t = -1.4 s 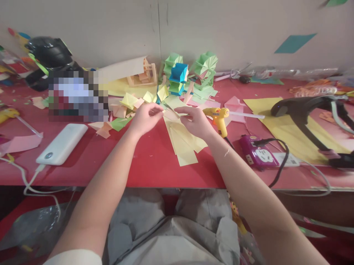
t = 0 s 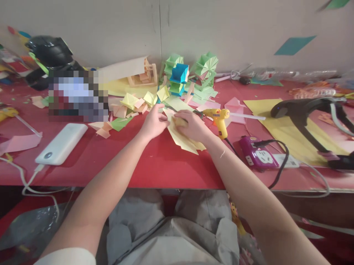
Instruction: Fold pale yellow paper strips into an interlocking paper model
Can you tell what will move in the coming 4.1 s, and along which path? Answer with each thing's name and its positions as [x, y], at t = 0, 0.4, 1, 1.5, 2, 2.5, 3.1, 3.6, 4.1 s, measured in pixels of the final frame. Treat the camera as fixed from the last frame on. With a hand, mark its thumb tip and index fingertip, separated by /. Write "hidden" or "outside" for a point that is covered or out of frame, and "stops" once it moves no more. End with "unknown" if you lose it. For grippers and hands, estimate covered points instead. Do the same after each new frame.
pale yellow paper sheet: [180, 132] [153, 122] [173, 121] [176, 128] [181, 124] [171, 124] [168, 131] [168, 133] [168, 135]
left hand: [170, 123]/[165, 107] [138, 100]/[138, 88] [159, 111]/[155, 106] [164, 108]/[163, 105] [168, 105]/[162, 105] [154, 100]/[151, 99] [166, 107]/[155, 103] [169, 108]/[159, 103] [156, 93]/[153, 99]
right hand: [178, 127]/[172, 117] [179, 128]/[173, 121] [188, 103]/[182, 105] [172, 118]/[164, 112] [172, 116]/[167, 111] unknown

